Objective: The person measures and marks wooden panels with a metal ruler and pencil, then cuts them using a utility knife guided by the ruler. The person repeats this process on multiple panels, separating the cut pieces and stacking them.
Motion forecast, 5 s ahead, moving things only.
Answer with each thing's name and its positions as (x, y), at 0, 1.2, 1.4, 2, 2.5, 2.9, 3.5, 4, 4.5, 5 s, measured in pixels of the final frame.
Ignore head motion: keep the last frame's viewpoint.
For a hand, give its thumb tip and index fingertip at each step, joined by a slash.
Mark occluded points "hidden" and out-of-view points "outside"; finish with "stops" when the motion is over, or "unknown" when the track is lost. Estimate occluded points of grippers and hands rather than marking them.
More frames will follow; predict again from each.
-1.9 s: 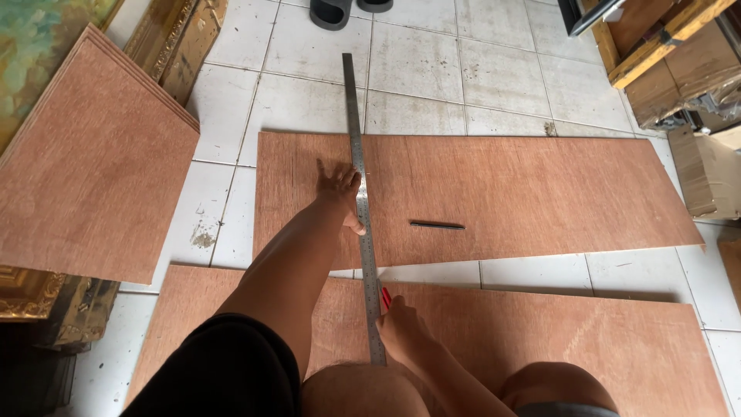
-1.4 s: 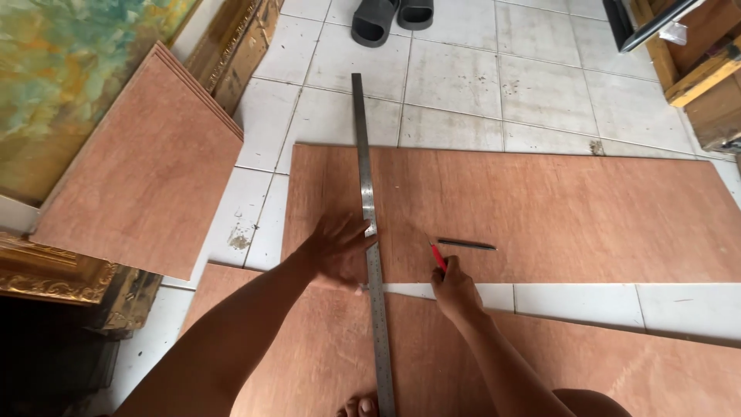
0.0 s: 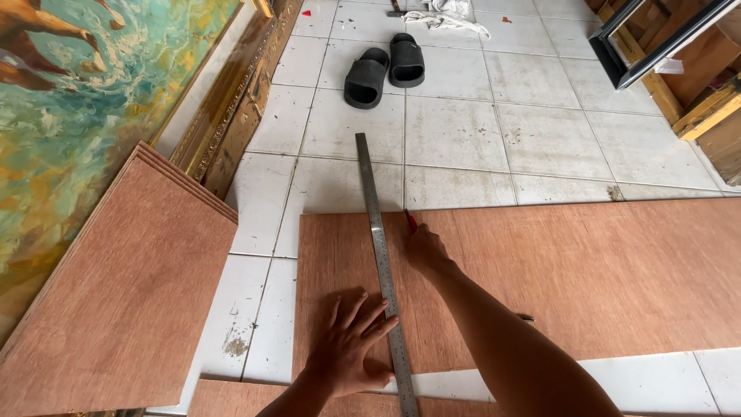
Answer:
long metal ruler: (383, 264) (387, 312) (386, 313) (386, 321) (388, 311) (383, 285) (380, 260) (382, 263) (385, 278) (389, 303)
red utility knife: (412, 222) (424, 324) (429, 358) (432, 398) (440, 411) (438, 294) (410, 219) (409, 221) (415, 260) (431, 347)
left hand: (394, 382)/(399, 316) (391, 375)/(395, 323) (388, 369)/(392, 317) (388, 382)/(390, 323) (392, 369)/(389, 311) (389, 374)/(392, 313) (395, 374)/(394, 310) (396, 372)/(395, 311) (395, 370)/(394, 313) (394, 361)/(392, 308)
right hand: (404, 219)/(413, 240) (419, 348)/(433, 342) (423, 385)/(437, 378) outside outside (429, 305)/(427, 313) (407, 221)/(413, 236) (408, 228)/(414, 236) (416, 269)/(420, 277) (426, 371)/(439, 363)

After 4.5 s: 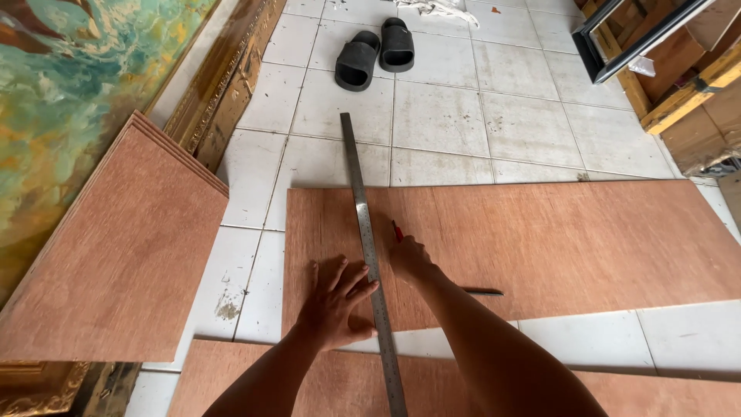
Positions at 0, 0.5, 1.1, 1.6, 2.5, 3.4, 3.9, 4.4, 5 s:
long metal ruler: (369, 250) (373, 285) (370, 293) (363, 241) (363, 226) (366, 235) (372, 269) (369, 292) (369, 287)
red utility knife: (398, 234) (411, 315) (414, 387) (401, 216) (391, 195) (393, 213) (403, 275) (408, 345) (377, 295)
left hand: (376, 336)/(377, 283) (375, 328)/(375, 280) (372, 334)/(371, 281) (374, 340)/(373, 281) (375, 337)/(375, 278) (378, 334)/(378, 278) (373, 329)/(376, 282) (371, 327)/(370, 282) (334, 294)/(317, 263)
right hand: (399, 243)/(402, 251) (405, 336)/(418, 330) (400, 384)/(405, 397) (394, 229)/(399, 234) (389, 200)/(397, 210) (396, 224)/(401, 229) (398, 292)/(409, 290) (406, 367)/(415, 362) (365, 327)/(381, 305)

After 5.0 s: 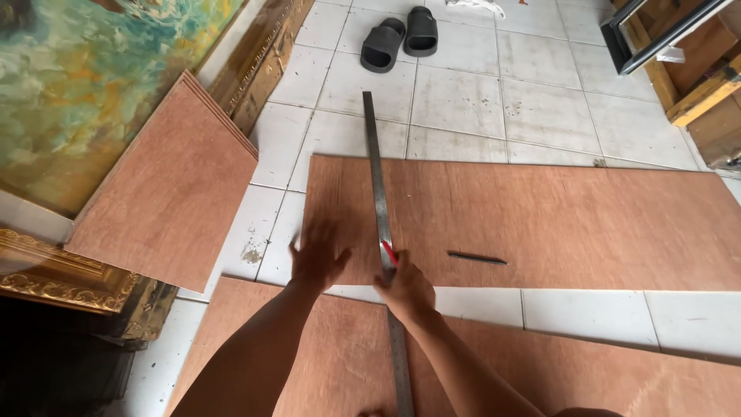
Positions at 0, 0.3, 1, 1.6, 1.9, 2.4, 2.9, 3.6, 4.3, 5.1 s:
long metal ruler: (384, 235) (403, 225) (428, 227) (425, 223) (420, 213) (416, 206) (416, 206) (473, 229) (495, 270) (524, 258)
red utility knife: (391, 255) (409, 233) (440, 224) (434, 223) (435, 219) (351, 228) (403, 243) (496, 251) (560, 276) (593, 263)
long plywood panel: (527, 226) (527, 226) (527, 226) (527, 226) (527, 226) (527, 226) (527, 226) (596, 228) (529, 232) (523, 225)
small plywood piece: hidden hidden (372, 208) (318, 212) (270, 201) (197, 191) (179, 193) stops
left hand: (352, 249)/(339, 223) (336, 239)/(309, 216) (336, 192)/(331, 199) (280, 205)/(270, 199) (250, 194)/(217, 171) (180, 190)/(156, 163) (277, 242)/(279, 206) (423, 296)/(429, 264) (339, 277)/(329, 243) (376, 265)/(387, 258)
right hand: (379, 282)/(394, 264) (398, 264)/(412, 245) (417, 243)/(443, 239) (412, 241)/(445, 231) (416, 240)/(447, 226) (341, 256)/(355, 240) (398, 263)/(403, 260) (495, 279)/(501, 256) (578, 293)/(561, 283) (622, 281)/(593, 274)

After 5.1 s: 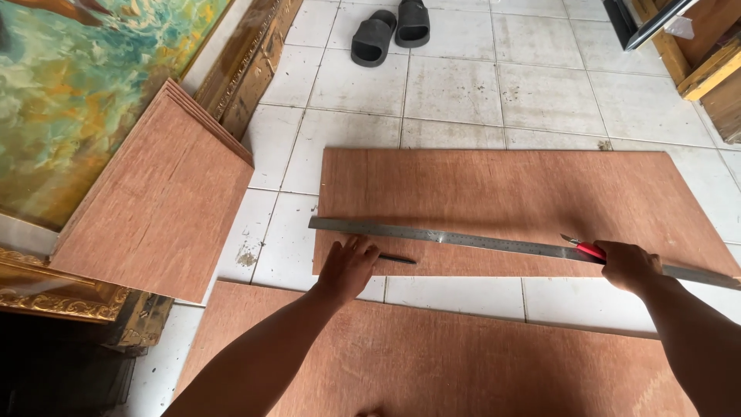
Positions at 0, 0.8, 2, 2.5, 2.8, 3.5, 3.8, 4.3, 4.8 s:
long metal ruler: (515, 247) (499, 209) (489, 251) (497, 258) stops
red utility knife: (591, 249) (587, 212) (558, 254) (472, 305) (453, 331) stops
black pencil: (393, 257) (393, 257) (393, 257) (356, 248) (407, 272) (457, 244) (460, 237) (491, 249) (526, 245)
long plywood panel: (515, 213) (495, 196) (499, 210) stops
left hand: (364, 261)/(374, 254) (339, 263)/(354, 242) (318, 268)/(333, 249) (350, 255)/(351, 253) (398, 275)/(399, 269) (311, 247)/(289, 251) (314, 244)/(288, 253) (309, 244)/(292, 243) (316, 235)/(293, 245)
right hand: (621, 266)/(591, 261) (613, 230)/(587, 228) (581, 262)/(559, 260) (475, 314)/(471, 293) (417, 282)/(423, 280) (457, 265)/(449, 244) (459, 262)/(453, 246) (488, 263)/(486, 247) (515, 254)/(525, 251)

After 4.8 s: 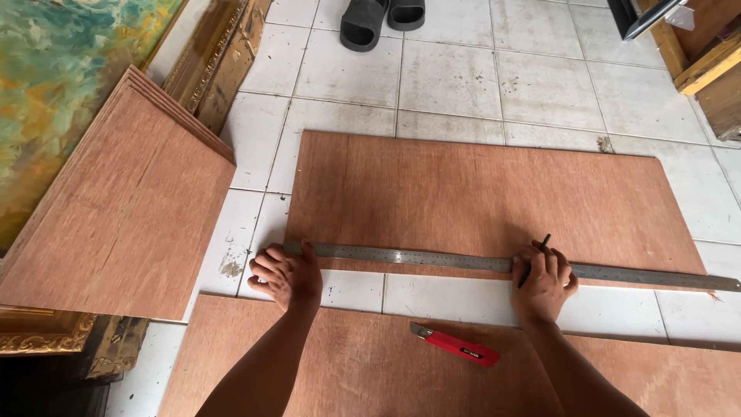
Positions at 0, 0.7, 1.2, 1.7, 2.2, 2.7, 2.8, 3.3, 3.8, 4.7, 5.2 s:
black pencil: (534, 259) (520, 259) (511, 263) (513, 262) (447, 239) (433, 232) (426, 234) (433, 218) (432, 239) (425, 235) (426, 238)
right hand: (516, 261)/(526, 258) (504, 263)/(509, 255) (491, 275)/(503, 260) (489, 267)/(502, 256) (429, 220)/(420, 237) (414, 223)/(409, 241) (408, 226)/(408, 243) (418, 224)/(437, 205) (409, 228)/(405, 237) (406, 230)/(409, 251) (405, 230)/(408, 251)

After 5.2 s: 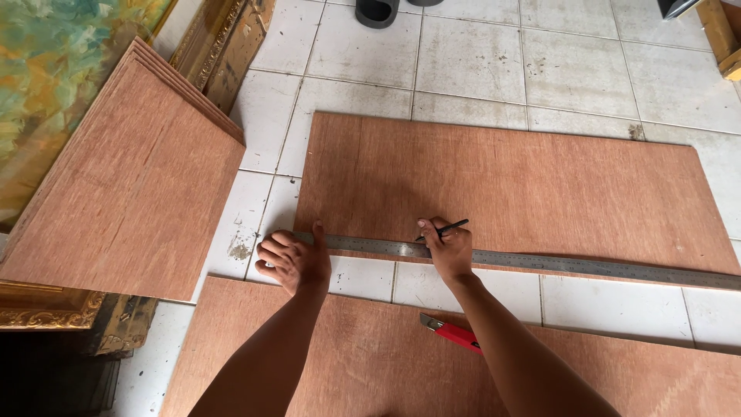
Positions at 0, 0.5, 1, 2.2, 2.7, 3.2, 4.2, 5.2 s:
long metal ruler: (508, 259) (510, 261) (523, 262) (523, 214) (497, 188) (488, 185) stops
black pencil: (443, 229) (444, 227) (513, 244) (507, 211) (484, 187) (491, 188) (420, 162) (419, 169)
long plywood panel: (511, 197) (511, 197) (513, 200) (505, 253) (492, 248) stops
left hand: (320, 223)/(292, 240) (321, 224)/(292, 240) (318, 226)/(291, 232) (278, 273)/(263, 257) (303, 185)/(281, 191) (306, 181)/(277, 188) stops
right hand: (420, 219)/(423, 241) (422, 218)/(422, 237) (488, 263)/(490, 241) (480, 224)/(485, 211) (462, 196)/(464, 185) (462, 197)/(476, 183) (404, 154)/(400, 151) (395, 163)/(396, 175)

